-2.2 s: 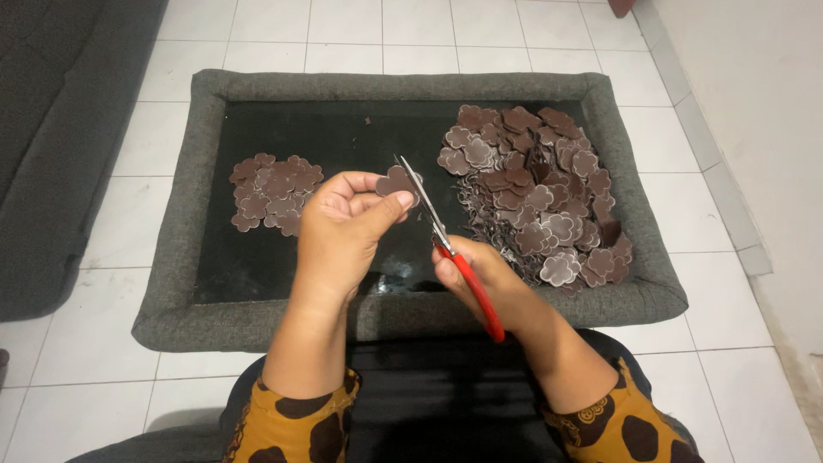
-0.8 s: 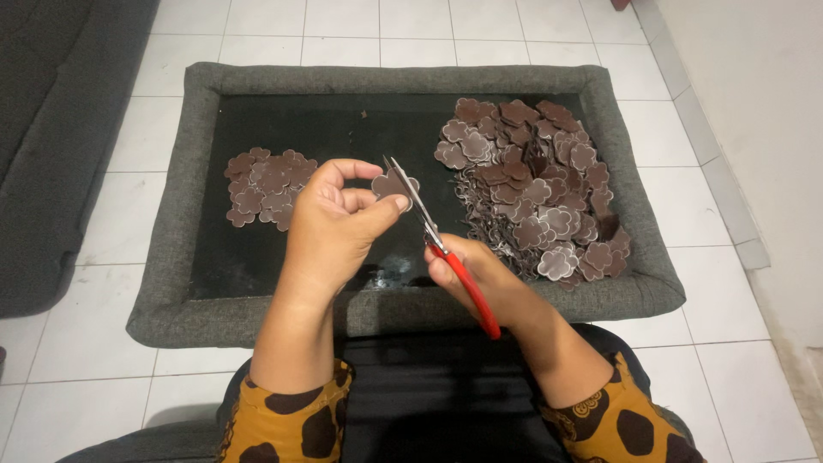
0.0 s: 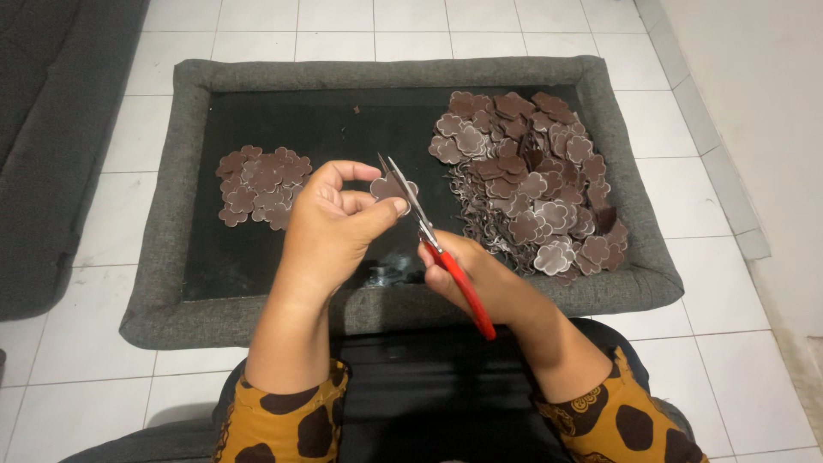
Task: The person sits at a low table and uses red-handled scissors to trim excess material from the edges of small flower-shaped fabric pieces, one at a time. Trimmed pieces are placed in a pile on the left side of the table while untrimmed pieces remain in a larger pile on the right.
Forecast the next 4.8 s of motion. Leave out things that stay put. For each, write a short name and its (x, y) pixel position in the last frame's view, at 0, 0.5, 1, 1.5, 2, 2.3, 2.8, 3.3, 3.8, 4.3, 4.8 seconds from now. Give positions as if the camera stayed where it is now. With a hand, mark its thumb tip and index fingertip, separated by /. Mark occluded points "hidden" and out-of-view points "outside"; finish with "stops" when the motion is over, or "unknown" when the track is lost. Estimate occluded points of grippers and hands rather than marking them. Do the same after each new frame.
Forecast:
red-handled scissors: (431, 239) (436, 241) (437, 239) (438, 237) (442, 237) stops
brown flower-shaped fabric piece: (392, 192) (400, 192) (402, 191) (404, 192) (413, 204) (420, 201) (420, 200) (426, 198) (428, 206) (428, 208) (420, 210)
left hand: (397, 201)/(378, 175) (398, 200)/(388, 195) (401, 198)/(391, 195) (400, 196)/(394, 190) (412, 205)/(412, 201) (420, 202)/(415, 207) (417, 197)/(418, 201) (424, 197)/(421, 205) (418, 198)/(418, 193) (419, 201)/(415, 197) (414, 201)/(409, 195)
right hand: (423, 278)/(437, 270) (439, 280)/(429, 274) (427, 280)/(437, 266) (438, 279)/(430, 269) (445, 279)/(432, 264) (445, 270)/(430, 254) (454, 264)/(427, 260) (443, 256)/(419, 230) (446, 269)/(428, 259) (441, 268)/(440, 261) (442, 267)/(443, 266)

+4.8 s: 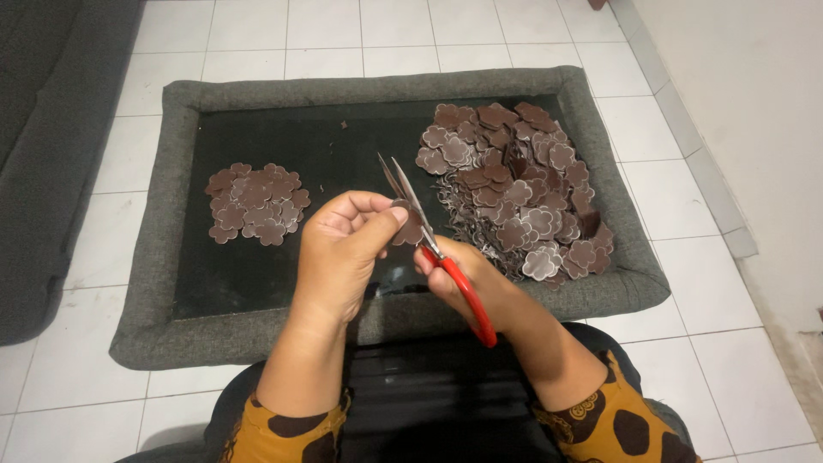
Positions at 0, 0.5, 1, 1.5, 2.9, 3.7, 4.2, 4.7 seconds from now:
red-handled scissors: (432, 247) (429, 246) (426, 250) (427, 249) (466, 217) (504, 205) (537, 190) (574, 174)
brown flower-shaped fabric piece: (404, 223) (394, 222) (383, 218) (380, 218) (425, 234) (302, 183) hidden hidden
left hand: (397, 213)/(393, 208) (387, 211)/(385, 204) (387, 214)/(373, 188) (387, 213)/(367, 187) (415, 219)/(432, 211) (299, 185)/(301, 189) (294, 197)/(227, 178) (447, 257)/(399, 190)
right hand: (427, 278)/(430, 276) (424, 275)/(433, 280) (430, 284)/(425, 285) (428, 284)/(432, 285) (438, 239)/(435, 243) (470, 218)/(469, 229) (503, 196)/(501, 201) (542, 174)/(535, 191)

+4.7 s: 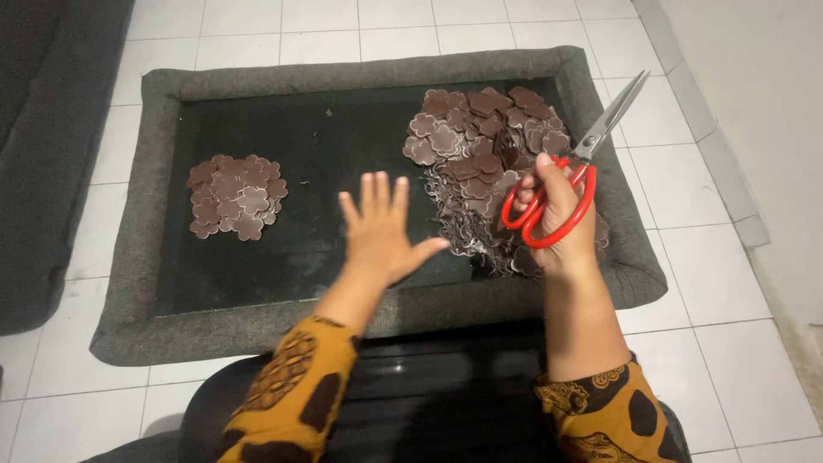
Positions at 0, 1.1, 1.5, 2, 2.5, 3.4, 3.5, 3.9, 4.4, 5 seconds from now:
red-handled scissors: (579, 158) (543, 154) (511, 143) (526, 130) (456, 201) (443, 223) stops
brown flower-shaped fabric piece: hidden (435, 138) (409, 145) (444, 150) (413, 140) (404, 165) (405, 165) (406, 166) (406, 166) (399, 170)
left hand: (448, 244)/(399, 176) (441, 133)/(435, 118) (417, 140)/(418, 138) (429, 149)/(439, 152) (398, 157)/(399, 153) (412, 182)/(400, 181) stops
right hand: (545, 159)/(538, 176) (504, 159)/(501, 170) (471, 152)/(468, 160) (466, 147)/(475, 138) (423, 224)/(429, 217) (441, 253)/(420, 248) (439, 254)/(418, 247) (441, 253)/(422, 252) (439, 251)/(427, 258) (438, 256)/(435, 265)

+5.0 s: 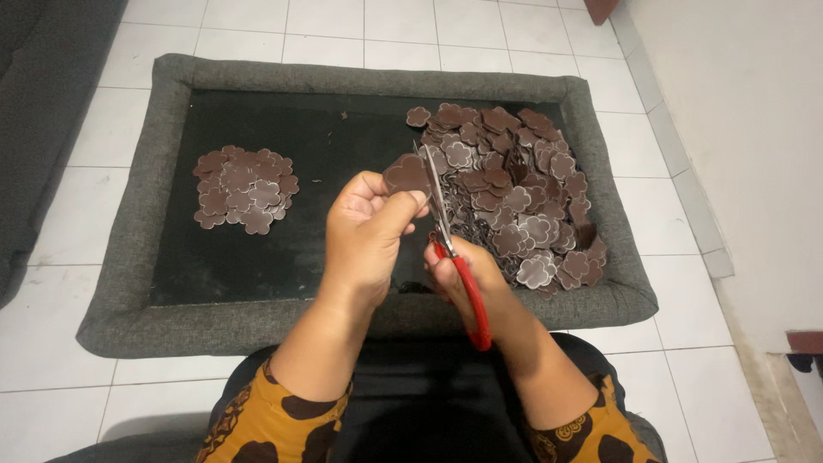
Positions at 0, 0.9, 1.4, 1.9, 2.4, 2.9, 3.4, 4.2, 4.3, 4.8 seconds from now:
red-handled scissors: (444, 237) (444, 240) (445, 240) (445, 239) (448, 241) (446, 238) (487, 224) (544, 228) (544, 226) (534, 219)
brown flower-shaped fabric piece: (406, 179) (404, 179) (412, 186) (410, 184) (417, 189) (419, 179) (428, 189) (455, 238) (457, 237) (439, 242)
left hand: (416, 192)/(403, 191) (411, 195)/(403, 194) (419, 203)/(410, 202) (417, 199)/(407, 199) (422, 202)/(415, 203) (402, 181)/(407, 183) (403, 198)/(405, 192) (437, 248)/(435, 210) (441, 242)/(441, 208) (440, 240)/(447, 233)
right hand: (441, 265)/(433, 274) (437, 265)/(436, 278) (442, 268)/(439, 277) (439, 263)/(437, 275) (447, 270)/(432, 272) (452, 269)/(431, 276) (502, 235)/(472, 268) (468, 246)/(489, 239) stops

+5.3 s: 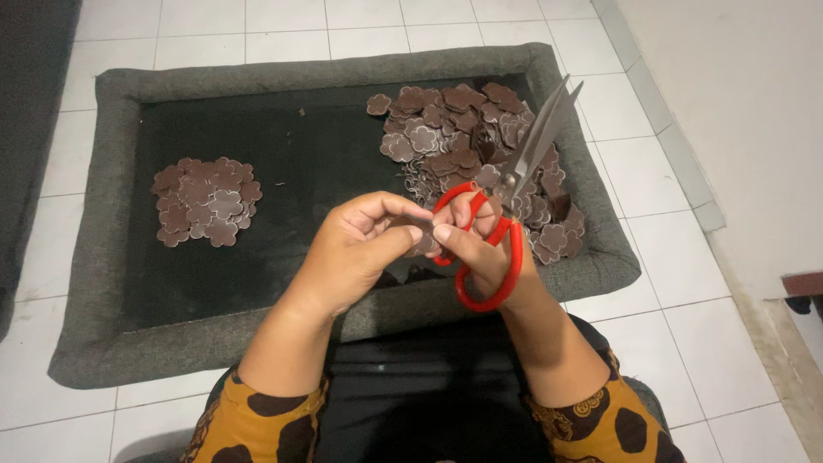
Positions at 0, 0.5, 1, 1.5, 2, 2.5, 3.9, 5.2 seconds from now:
red-handled scissors: (508, 192) (508, 196) (421, 235) (424, 231) (430, 227) stops
brown flower-shaped fabric piece: (419, 237) (406, 212) (380, 183) (389, 185) (400, 180) (394, 185) (396, 189) (381, 179)
left hand: (416, 230)/(427, 216) (409, 214)/(412, 208) (386, 188)/(381, 182) (400, 189)/(392, 182) (378, 188)/(397, 171) (399, 184)/(394, 182) (400, 188)/(394, 189) (389, 182)/(384, 165)
right hand: (446, 230)/(460, 223) (441, 228)/(459, 221) (404, 269)/(406, 266) (426, 261)/(407, 265) (430, 248)/(410, 258) (427, 257)/(407, 256) (427, 259)/(416, 260) (419, 248)/(421, 258)

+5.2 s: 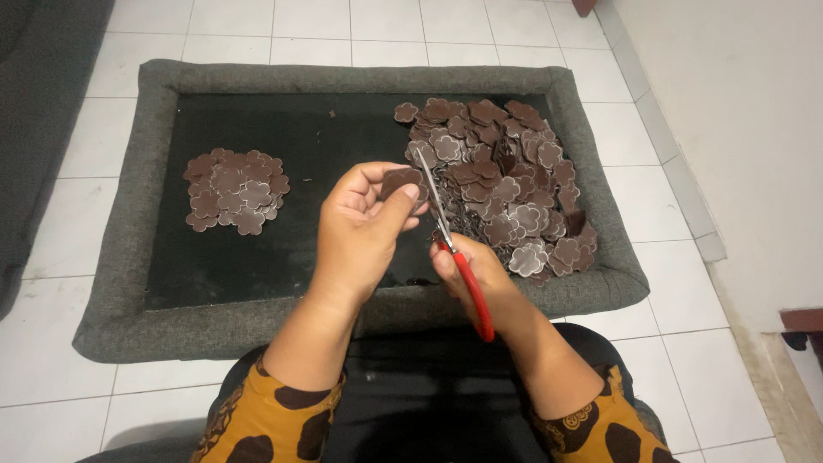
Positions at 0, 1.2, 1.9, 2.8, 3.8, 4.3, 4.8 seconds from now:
left hand: (412, 190)/(407, 174) (411, 190)/(386, 156) stops
right hand: (435, 256)/(434, 267) (441, 256)/(435, 271) (440, 270)/(445, 276) (443, 267)/(442, 276) (444, 267)/(446, 275) (442, 279)/(450, 277) (444, 272)/(448, 278)

